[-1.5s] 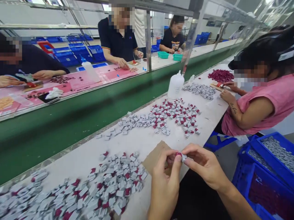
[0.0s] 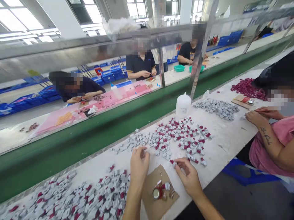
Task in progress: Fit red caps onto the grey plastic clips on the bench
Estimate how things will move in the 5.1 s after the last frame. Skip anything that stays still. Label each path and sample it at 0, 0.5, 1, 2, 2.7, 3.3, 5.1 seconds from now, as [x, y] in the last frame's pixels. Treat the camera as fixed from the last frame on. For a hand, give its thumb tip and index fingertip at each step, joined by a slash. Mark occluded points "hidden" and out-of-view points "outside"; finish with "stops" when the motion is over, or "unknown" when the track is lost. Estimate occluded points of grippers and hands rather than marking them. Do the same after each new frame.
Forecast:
grey clip with red cap: [173, 163] [167, 185] [163, 189] [168, 181] [162, 194] [169, 173] hidden
small grey plastic clip: [147, 150] [145, 169] [147, 167] [146, 180] [148, 184] [151, 178] hidden
left hand: [147, 152]/[148, 150] [147, 170]/[146, 166] [148, 168]/[147, 166] [146, 184]/[146, 179] [150, 186]/[149, 181] [153, 181]/[152, 176] unknown
right hand: [176, 164]/[174, 163] [171, 183]/[169, 183] [165, 193]/[160, 194] [171, 183]/[169, 183] [166, 194]/[160, 196] [169, 175]/[171, 171] [190, 166]/[193, 164]

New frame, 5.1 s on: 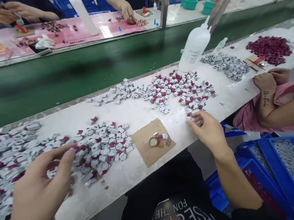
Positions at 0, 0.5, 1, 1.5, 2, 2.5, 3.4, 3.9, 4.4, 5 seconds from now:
grey clip with red cap: [189, 117] [182, 120] [175, 122] [169, 125] [157, 143] [157, 141] [155, 131] [151, 120] [151, 117] [142, 125]
small grey plastic clip: hidden hidden hidden hidden [123, 104] [137, 122] [126, 130] [130, 123] [136, 118] [135, 125]
right hand: [188, 119]/[190, 118] [181, 123]/[182, 123] [177, 124]/[173, 125] [174, 129]/[172, 129] [162, 144]/[159, 144] [161, 144]/[158, 145] [154, 134]/[154, 128] [153, 124]/[152, 117] [151, 118]/[153, 115] [140, 125]/[144, 123]

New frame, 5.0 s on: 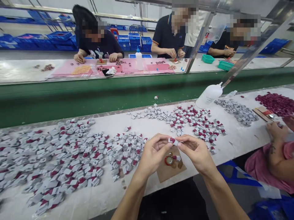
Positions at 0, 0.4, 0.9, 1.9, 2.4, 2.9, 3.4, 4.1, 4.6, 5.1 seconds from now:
grey clip with red cap: [174, 142] [152, 140] [147, 145] [152, 140] [153, 140] [153, 140] hidden hidden hidden hidden
small grey plastic clip: [170, 141] [150, 140] [145, 147] hidden hidden hidden hidden hidden hidden hidden
grey clip with red cap: [156, 97] [156, 97] [158, 105] [165, 122] [173, 129] [177, 129] [177, 131] [177, 134] [190, 140] [193, 141]
left hand: [175, 143]/[173, 141] [151, 141]/[153, 140] [146, 147]/[150, 142] [150, 141]/[152, 141] [152, 141]/[154, 140] [154, 141]/[155, 139] [159, 140]/[159, 136] [171, 139]/[171, 138] [156, 126]/[158, 119] [166, 121]/[167, 119]
right hand: [176, 142]/[174, 141] [162, 130]/[160, 126] [145, 99]/[145, 97] [166, 124]/[170, 121] [173, 135]/[175, 131] [179, 132]/[177, 134] [179, 133]/[177, 135] [173, 137]/[172, 140] [190, 146]/[188, 146] [191, 148]/[189, 148]

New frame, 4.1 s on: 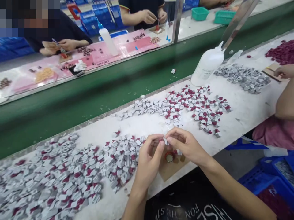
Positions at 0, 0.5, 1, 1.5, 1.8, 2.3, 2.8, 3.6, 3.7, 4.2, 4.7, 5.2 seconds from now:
grey clip with red cap: [166, 141] [187, 134] [190, 134] [190, 133] [189, 134] [190, 127] [179, 151] [182, 143] [184, 138] [181, 139] [180, 141] [185, 136]
small grey plastic clip: hidden hidden hidden [154, 117] [156, 118] [169, 126] [158, 136] [165, 138] [169, 138] [174, 137] [176, 140] [179, 136]
left hand: [163, 139]/[164, 137] [146, 122]/[147, 114] [158, 112]/[159, 110] [154, 118]/[155, 116] [156, 121]/[157, 119] [174, 129]/[172, 125] [161, 138]/[160, 134] [168, 140]/[166, 135] [173, 141]/[171, 136] [178, 140]/[177, 136] [180, 142]/[179, 139] [183, 139]/[184, 136]
right hand: [164, 138]/[165, 139] [190, 136]/[188, 136] [191, 138]/[189, 138] [191, 136]/[190, 137] [191, 137]/[189, 137] [188, 129]/[186, 127] [183, 153]/[180, 155] [185, 143]/[185, 142] [186, 137]/[187, 136] [184, 137]/[184, 136] [182, 142]/[182, 140] [186, 137]/[185, 135]

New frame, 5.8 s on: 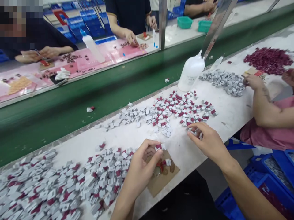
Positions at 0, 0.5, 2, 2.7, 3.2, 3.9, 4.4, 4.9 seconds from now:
grey clip with red cap: [160, 147] [160, 148] [107, 104] [122, 100] [123, 96] hidden hidden hidden
small grey plastic clip: [157, 148] [157, 150] [102, 105] [120, 100] [121, 96] hidden hidden hidden
grey clip with red cap: [167, 80] [167, 80] [136, 92] [149, 93] [160, 97] [182, 106] hidden hidden
left hand: [162, 148]/[161, 147] [161, 148]/[158, 151] [109, 106]/[101, 105] [125, 101]/[122, 100] [127, 98]/[123, 97] [125, 102]/[119, 98] [120, 156]/[121, 143] [135, 150]/[134, 139]
right hand: [186, 133]/[185, 131] [184, 134]/[183, 129] [131, 89]/[129, 91] [141, 90]/[142, 89] unknown

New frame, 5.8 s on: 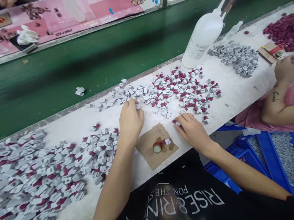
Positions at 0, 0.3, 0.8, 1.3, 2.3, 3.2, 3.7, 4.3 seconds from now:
grey clip with red cap: [176, 122] [179, 118] [174, 120] [173, 125] [162, 150] [169, 131] [170, 137] [145, 117]
small grey plastic clip: [138, 106] [151, 112] [152, 119] [148, 118] [148, 128] [163, 130] [165, 135] [143, 117]
left hand: [138, 109]/[140, 103] [152, 110]/[154, 111] [157, 118]/[156, 114] [154, 120]/[152, 118] [153, 130]/[151, 127] [170, 133]/[167, 129] [171, 137]/[172, 135] [145, 117]/[144, 119]
right hand: [176, 124]/[174, 125] [177, 120]/[174, 118] [173, 121]/[171, 118] [177, 127]/[171, 129] [169, 151]/[164, 154] [169, 134]/[170, 130] [170, 138]/[170, 136] [190, 119]/[187, 117]

